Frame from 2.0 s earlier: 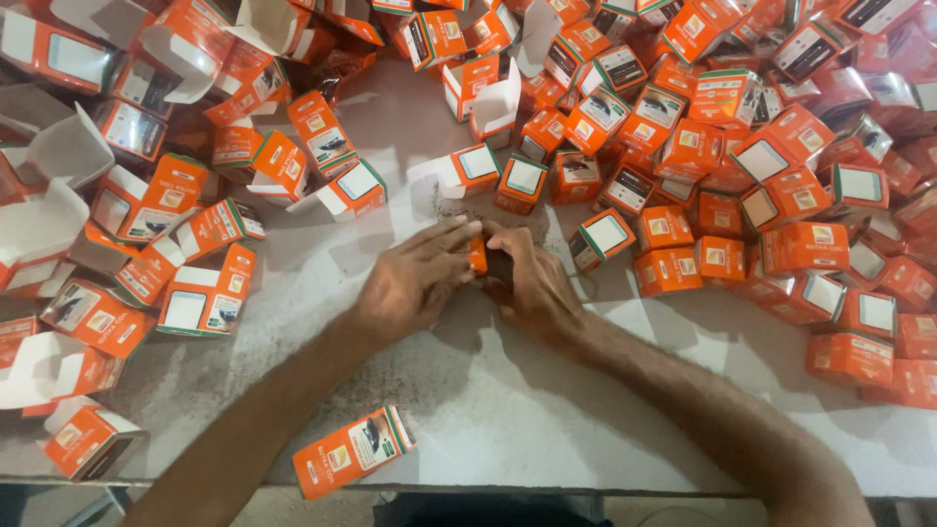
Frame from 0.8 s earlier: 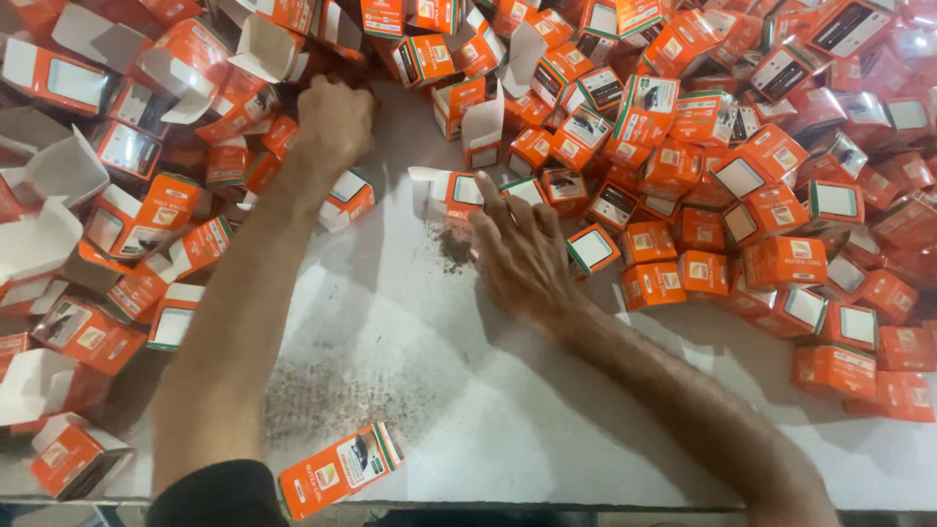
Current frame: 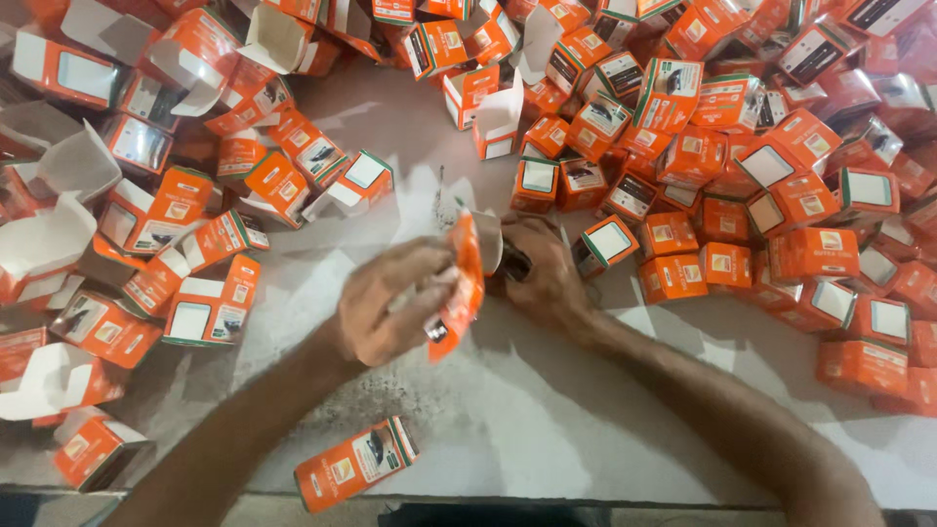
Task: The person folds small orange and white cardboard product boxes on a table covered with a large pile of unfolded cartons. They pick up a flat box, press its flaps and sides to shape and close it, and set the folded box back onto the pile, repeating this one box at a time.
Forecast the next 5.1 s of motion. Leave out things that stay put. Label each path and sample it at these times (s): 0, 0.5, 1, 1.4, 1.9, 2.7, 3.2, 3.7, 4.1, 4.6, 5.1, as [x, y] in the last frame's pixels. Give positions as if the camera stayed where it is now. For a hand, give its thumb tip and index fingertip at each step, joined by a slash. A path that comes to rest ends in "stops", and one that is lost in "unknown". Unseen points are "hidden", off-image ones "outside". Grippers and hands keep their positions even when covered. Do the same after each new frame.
orange cardboard box: [495, 252] [489, 256] [481, 250] [473, 249] [483, 256] [480, 249] [615, 170] stops
orange cardboard box: [353, 463] [353, 463] [353, 463] [353, 463] [353, 463] [353, 463] [410, 354] [492, 236] [461, 264] [471, 263] [486, 264]
orange plastic parts packet: [458, 285] [477, 261] [481, 255] [469, 253] hidden hidden hidden hidden hidden hidden hidden
orange plastic parts packet: hidden hidden hidden hidden hidden hidden hidden hidden hidden [385, 130] [404, 150]
left hand: [454, 268]/[438, 260] [474, 274]/[475, 245] [471, 236]/[475, 226] [447, 237]/[470, 230] [470, 270]/[482, 241] [417, 361]/[424, 283] [401, 395]/[406, 311] [431, 141]/[431, 119] [436, 62]/[446, 20] [375, 123]/[382, 78] [416, 240]/[424, 213]
right hand: [485, 275]/[487, 231] [480, 285]/[479, 240] [477, 282]/[502, 231] [491, 285]/[482, 239] [491, 279]/[506, 248] [506, 257]/[496, 218] [453, 329]/[463, 243] [483, 269]/[492, 216] [472, 289]/[467, 239] [466, 295]/[470, 232] [480, 289]/[477, 246]

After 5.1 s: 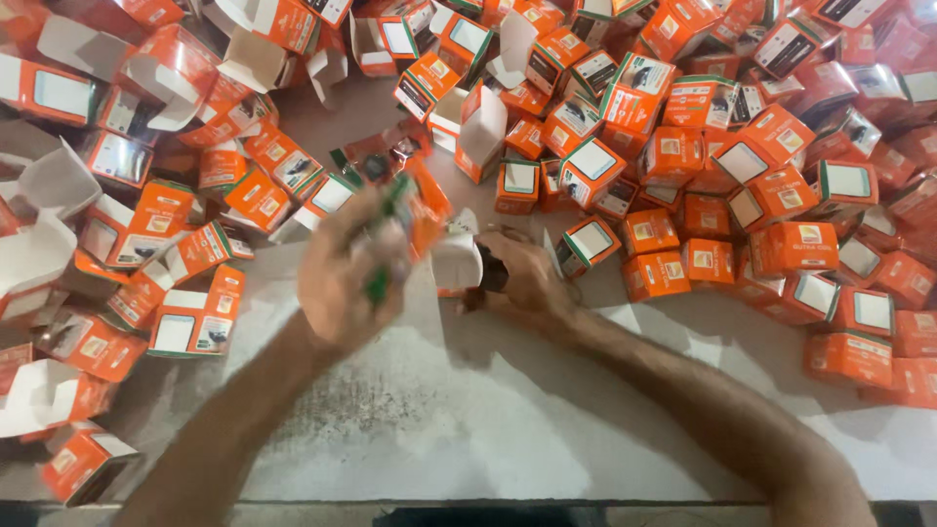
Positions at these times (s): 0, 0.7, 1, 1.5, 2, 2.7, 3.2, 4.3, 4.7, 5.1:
orange cardboard box: [467, 266] [458, 259] [451, 255] [448, 253] [452, 264] [447, 264] [672, 214] stops
orange cardboard box: [480, 132] [480, 132] [480, 132] [480, 132] [480, 132] [480, 132] [481, 123] [474, 261] [467, 259] [457, 250]
orange plastic parts packet: [403, 227] [454, 260] [457, 256] [453, 256] hidden hidden hidden hidden hidden hidden
orange plastic parts packet: [384, 152] [384, 152] [384, 152] [384, 152] [384, 152] [384, 152] [384, 152] [439, 262] [462, 256] [460, 253]
left hand: [393, 245]/[397, 219] [446, 263]/[441, 241] [453, 248]/[455, 233] [432, 250]/[442, 241] [452, 292]/[456, 257] [436, 294]/[446, 280] [478, 188]/[482, 157] [430, 272]/[425, 258] [462, 291]/[464, 255] [460, 240]/[470, 226]
right hand: [463, 292]/[459, 249] [473, 290]/[467, 235] [465, 292]/[480, 223] [470, 287]/[464, 250] [476, 288]/[492, 245] [472, 291]/[467, 236] [495, 246]/[540, 175] [469, 288]/[470, 241] [482, 288]/[471, 234] [476, 288]/[479, 228]

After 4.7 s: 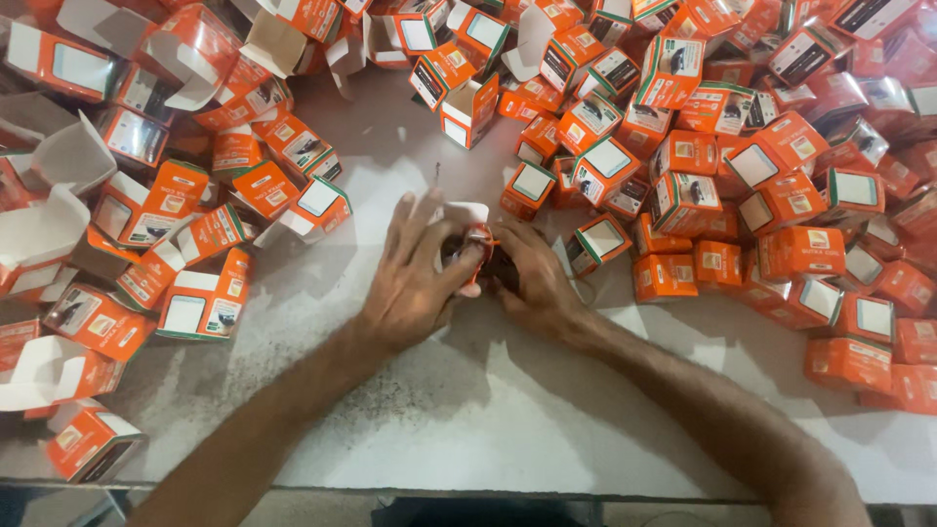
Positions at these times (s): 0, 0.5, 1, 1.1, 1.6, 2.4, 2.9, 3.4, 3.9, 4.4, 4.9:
orange cardboard box: [480, 252] [471, 243] [464, 241] [463, 242] [474, 256] [499, 218] [551, 158] [549, 176] stops
orange cardboard box: [468, 111] [468, 111] [468, 111] [468, 111] [468, 111] [468, 111] [471, 107] [503, 214] [498, 236] [511, 252] [501, 249]
orange plastic parts packet: hidden hidden hidden hidden hidden hidden hidden hidden [451, 140] [492, 254] [485, 238]
left hand: [475, 283]/[480, 247] [473, 234]/[483, 220] [446, 233]/[469, 219] [452, 231]/[469, 220] [467, 279]/[473, 245] [447, 249]/[445, 223] [460, 135]/[459, 111] [465, 143]/[466, 114] [444, 163]/[443, 132] [471, 266]/[475, 243] [489, 266]/[484, 239]
right hand: [492, 282]/[484, 227] [486, 282]/[492, 222] [486, 276]/[473, 224] [486, 275]/[474, 226] [492, 282]/[500, 237] [496, 249]/[506, 190] [538, 186]/[562, 132] [488, 250]/[509, 193] [484, 270]/[492, 220] [486, 267]/[489, 229] [486, 271]/[488, 217]

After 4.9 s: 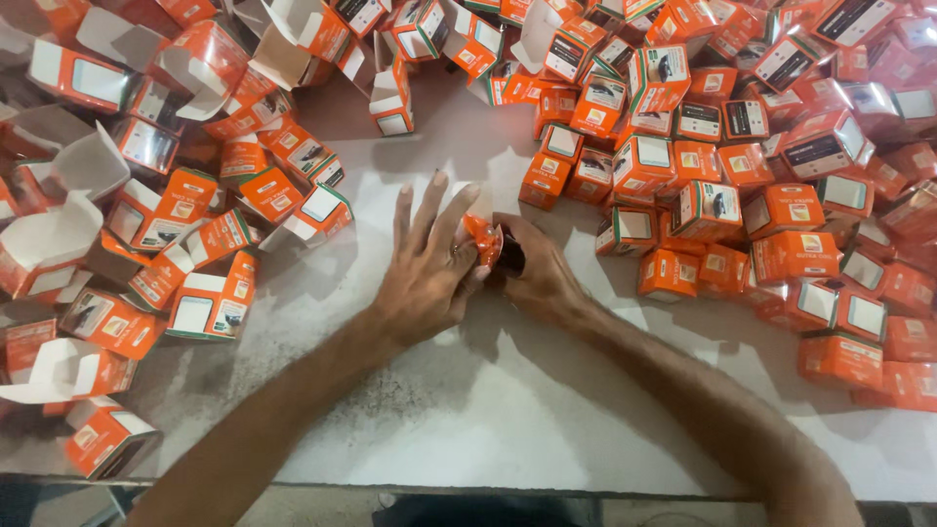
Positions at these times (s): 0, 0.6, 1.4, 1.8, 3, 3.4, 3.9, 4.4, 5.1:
orange cardboard box: [498, 250] [475, 236] [473, 241] [479, 248] [645, 98] stops
orange cardboard box: [444, 85] [444, 85] [444, 85] [444, 85] [475, 97] [519, 198] [495, 180] [493, 160] [537, 185]
left hand: [486, 268]/[481, 241] [470, 236]/[455, 218] [464, 235]/[468, 232] [467, 272]/[479, 235] [484, 136]/[483, 107] [520, 207]/[520, 204] [473, 36]/outside unknown
right hand: [484, 273]/[485, 221] [482, 274]/[487, 213] [490, 275]/[479, 232] [495, 276]/[500, 233] [504, 234]/[550, 160] [509, 239]/[537, 173] [487, 252]/[499, 197] [479, 255]/[489, 194] [509, 230]/[537, 182]

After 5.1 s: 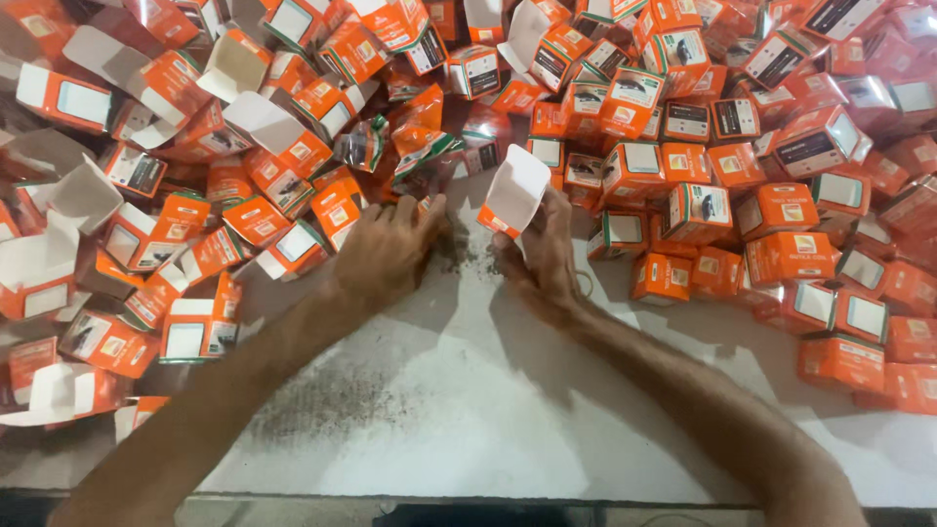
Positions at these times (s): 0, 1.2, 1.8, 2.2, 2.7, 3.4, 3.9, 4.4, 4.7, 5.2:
orange cardboard box: [511, 198] [490, 254] [482, 262] [474, 252] [468, 256] [460, 250] [448, 251] [454, 252] [460, 258] [465, 256]
orange plastic parts packet: [425, 168] [462, 262] [462, 276] [462, 253] [462, 261] [456, 253] [444, 252] hidden hidden hidden
left hand: [435, 247]/[440, 197] [444, 298]/[456, 257] [449, 280]/[455, 250] [464, 241]/[434, 197] [473, 294]/[461, 257] [458, 243]/[459, 225] [452, 260]/[452, 227] [451, 247]/[459, 234] [445, 282]/[455, 242] [451, 288]/[451, 266]
right hand: [497, 237]/[524, 188] [481, 289]/[478, 248] [474, 290]/[478, 245] [469, 284]/[478, 244] [475, 286]/[475, 242] [476, 288]/[485, 228] [488, 290]/[467, 238] [473, 282]/[464, 245] [477, 280]/[478, 257] [477, 279]/[474, 236]

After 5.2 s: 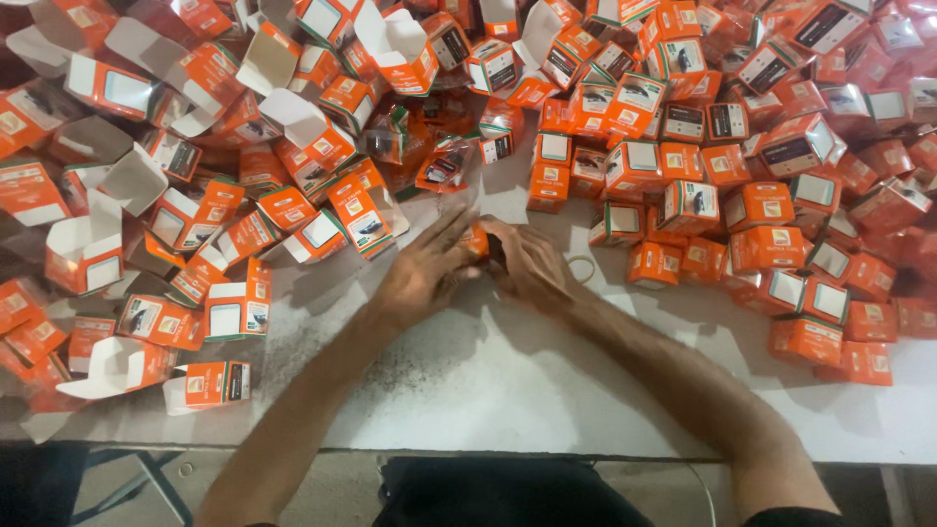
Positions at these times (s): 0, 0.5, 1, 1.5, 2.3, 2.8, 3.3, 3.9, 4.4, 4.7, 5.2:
orange cardboard box: [477, 242] [587, 134] [586, 142] [586, 142] [586, 142] [586, 142] [586, 142] [586, 142] [586, 142] [586, 142] hidden
orange cardboard box: [362, 218] [357, 216] [508, 222] [490, 247] [473, 247] [465, 245] [465, 250] [469, 252] [472, 253] [547, 159] [590, 147]
orange cardboard box: [372, 186] [372, 186] [372, 186] [372, 186] [372, 186] [372, 186] [372, 186] [372, 186] [372, 186] [363, 191] [490, 223]
orange plastic parts packet: [445, 167] [445, 167] [445, 167] [440, 183] [473, 251] [460, 249] hidden hidden hidden hidden hidden
left hand: [467, 271]/[468, 251] [368, 252]/[392, 216] [460, 267]/[472, 228] [448, 188]/[439, 167] [473, 254]/[474, 233] [467, 249]/[462, 226] [464, 244]/[467, 234] [459, 272]/[470, 244] [447, 288]/[449, 265] [383, 219]/[358, 178] [416, 198]/[446, 150]
right hand: [489, 263]/[489, 225] [527, 210]/[547, 178] [504, 245]/[504, 212] [495, 274]/[492, 230] [496, 277]/[484, 234] [484, 279]/[477, 234] [488, 275]/[481, 250] [484, 278]/[493, 235] [497, 278]/[475, 229] [497, 234]/[532, 179] [481, 268]/[492, 217]

